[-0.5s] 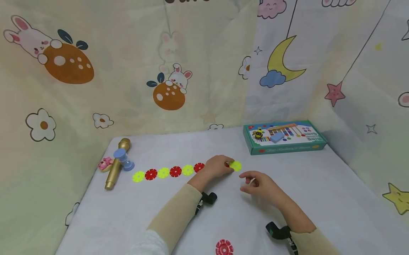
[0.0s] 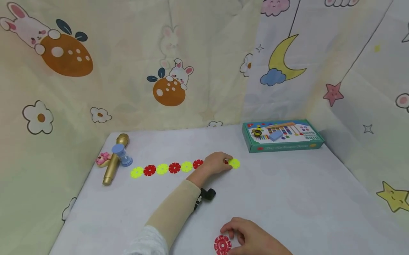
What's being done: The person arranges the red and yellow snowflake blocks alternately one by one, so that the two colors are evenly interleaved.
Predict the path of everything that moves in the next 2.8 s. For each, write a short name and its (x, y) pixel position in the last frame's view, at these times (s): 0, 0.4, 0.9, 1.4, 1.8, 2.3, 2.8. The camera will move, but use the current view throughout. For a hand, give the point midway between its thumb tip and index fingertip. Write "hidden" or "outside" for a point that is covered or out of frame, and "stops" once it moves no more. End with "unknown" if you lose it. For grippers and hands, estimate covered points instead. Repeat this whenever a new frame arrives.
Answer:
red snowflake block: (222, 245) (222, 244) (222, 245) (221, 245) (218, 245) (219, 242) (240, 198)
right hand: (227, 242) (222, 247) (222, 248) (221, 250) (218, 251) (219, 245) (244, 197)

